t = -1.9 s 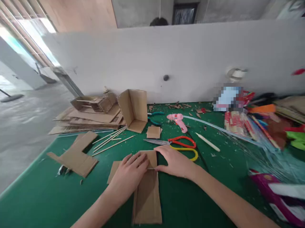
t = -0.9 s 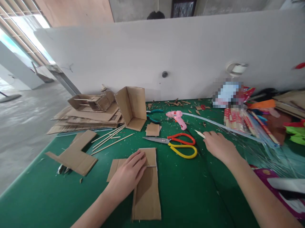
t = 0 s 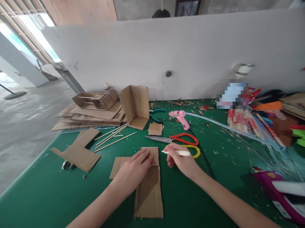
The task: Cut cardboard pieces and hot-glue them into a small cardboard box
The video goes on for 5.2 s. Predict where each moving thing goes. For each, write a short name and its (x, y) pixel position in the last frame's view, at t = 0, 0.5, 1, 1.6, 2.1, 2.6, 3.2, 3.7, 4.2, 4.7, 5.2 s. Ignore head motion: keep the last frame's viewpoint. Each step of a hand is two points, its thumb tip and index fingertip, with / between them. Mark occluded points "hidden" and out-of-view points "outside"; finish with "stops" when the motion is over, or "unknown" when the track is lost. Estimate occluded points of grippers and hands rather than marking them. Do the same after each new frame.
white marker pen: (178, 153) (169, 153) (171, 165) (171, 169) (173, 177) (150, 178) (169, 179) (152, 178) (174, 175) (140, 145) (131, 157)
left hand: (147, 164)/(153, 156) (147, 165)/(153, 158) (147, 165)/(153, 159) (141, 162)/(152, 160) (140, 162)/(152, 159) (139, 159)/(150, 159) (139, 159)/(151, 160) (139, 160)/(149, 162) (139, 162)/(148, 163) (174, 176)/(157, 157) (172, 169)/(161, 158)
right hand: (167, 147)/(166, 153) (160, 149)/(159, 151) (161, 161)/(160, 166) (162, 163)/(160, 165) (163, 172)/(161, 175) (144, 174)/(146, 171) (165, 172)/(166, 175) (146, 176)/(146, 173) (162, 167)/(164, 171) (135, 151)/(141, 153) (130, 160)/(137, 163)

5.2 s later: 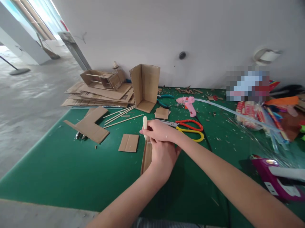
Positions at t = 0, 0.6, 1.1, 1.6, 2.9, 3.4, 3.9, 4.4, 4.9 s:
white marker pen: (145, 126) (143, 126) (146, 112) (142, 128) (144, 130) (180, 120) (189, 125) (178, 131) (176, 133)
small cardboard square template: hidden hidden (155, 135) hidden hidden (156, 135) (159, 155) (158, 144) (158, 140)
left hand: (178, 145)/(167, 136) (179, 145)/(162, 134) (179, 146)/(161, 135) (179, 146)/(161, 134) (179, 147)/(165, 137) (161, 143)/(165, 129) (157, 163)/(168, 151) (159, 150)/(164, 144) (158, 148)/(162, 140)
right hand: (141, 132)/(147, 135) (140, 133)/(146, 134) (144, 117)/(147, 119) (140, 136)/(146, 137) (140, 137)/(148, 140) (170, 122)/(167, 121) (180, 125)/(178, 125) (171, 132)/(168, 129) (169, 133)/(165, 128)

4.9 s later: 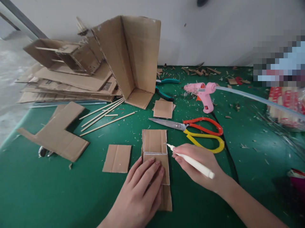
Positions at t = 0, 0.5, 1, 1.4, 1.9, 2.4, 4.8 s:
white marker pen: (192, 161) (193, 145) (184, 153) (143, 153) (140, 151) (132, 157) outside
small cardboard square template: (158, 169) (159, 168) (154, 169) (146, 175) (146, 179) (145, 180) (158, 188)
left hand: (160, 185)/(167, 171) (160, 183)/(167, 168) (172, 197)/(166, 173) (190, 204)/(167, 171) (189, 203)/(166, 172) (186, 200)/(166, 173) (144, 189)/(158, 189)
right hand: (178, 158)/(172, 152) (180, 146)/(175, 139) (169, 151)/(162, 145) (132, 159)/(139, 162) (135, 157)/(141, 159) (129, 165)/(137, 168) (159, 219)/(165, 227)

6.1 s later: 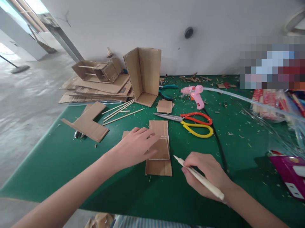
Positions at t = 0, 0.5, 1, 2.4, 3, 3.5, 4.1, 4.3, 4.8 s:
white marker pen: (199, 178) (204, 179) (196, 165) (190, 157) (193, 156) (190, 137) (140, 105) (143, 106) (143, 106)
small cardboard square template: (160, 149) (140, 137) (125, 119) stops
left hand: (155, 151)/(159, 140) (139, 139)/(139, 130) (128, 125)/(130, 118) (162, 158)/(161, 146) (161, 159)/(161, 147) (124, 135)/(125, 125) (142, 133)/(142, 134) (135, 130)/(139, 123) (149, 122)/(155, 115)
right hand: (185, 167)/(186, 170) (190, 167)/(189, 170) (183, 159)/(185, 160) (175, 155)/(178, 159) (177, 153)/(181, 157) (191, 136)/(186, 133) (144, 118)/(140, 110) (166, 116)/(157, 112) (202, 127)/(198, 122)

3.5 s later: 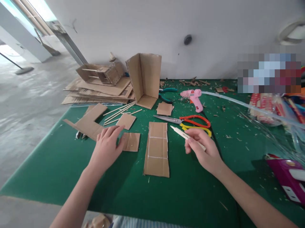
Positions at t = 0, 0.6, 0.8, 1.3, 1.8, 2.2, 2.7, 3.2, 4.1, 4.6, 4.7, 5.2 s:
white marker pen: (188, 138) (141, 107) (144, 108) stops
long rectangular cardboard strip: (157, 148) (157, 148) (157, 148) (157, 148) (160, 149) (159, 132) (167, 99) (170, 88) (146, 60) (148, 62) stops
scissors with red and yellow handles: (182, 122) (182, 122) (182, 122) (182, 122) (197, 109) (190, 92) (217, 81) (230, 77) (181, 106) (178, 108) stops
left hand: (125, 136)/(126, 127) (142, 134)/(142, 135) (135, 131)/(140, 125) (149, 123)/(155, 117) (153, 117)/(151, 111) (156, 93)/(153, 87) (139, 107)/(143, 91) (154, 97)/(147, 93) (137, 75)/(131, 73) (142, 77)/(135, 76) stops
right hand: (189, 138)/(184, 135) (145, 120)/(140, 112) (165, 118)/(157, 114) (200, 129)/(196, 125) (185, 121)/(189, 126) (175, 109)/(177, 110) (186, 95)/(190, 93) (199, 87)/(199, 89) (183, 114)/(177, 119) (178, 116)/(174, 119) (180, 113)/(176, 119) (175, 113)/(178, 119)

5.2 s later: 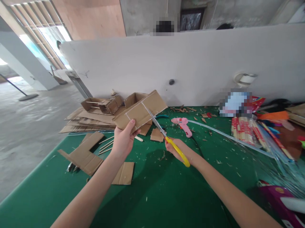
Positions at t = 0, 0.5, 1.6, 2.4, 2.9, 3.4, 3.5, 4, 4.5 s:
long rectangular cardboard strip: (140, 112) (141, 113) (143, 113) (144, 115) (144, 116) (145, 117) (144, 117) (144, 118) (148, 120)
left hand: (136, 120)/(132, 118) (136, 121)/(131, 118) (136, 122)/(132, 118) (139, 124)/(136, 121) (139, 124)/(137, 121) (138, 125)/(136, 121) (138, 125)/(135, 121) (139, 125)/(136, 122) (141, 127)/(139, 123)
right hand: (163, 146)/(168, 149) (162, 144)/(171, 152) (163, 148)/(171, 152) (163, 147)/(166, 151) (162, 145)/(170, 155) (163, 146)/(170, 153) (162, 147)/(169, 154) (163, 147)/(165, 156) (163, 145)/(170, 155)

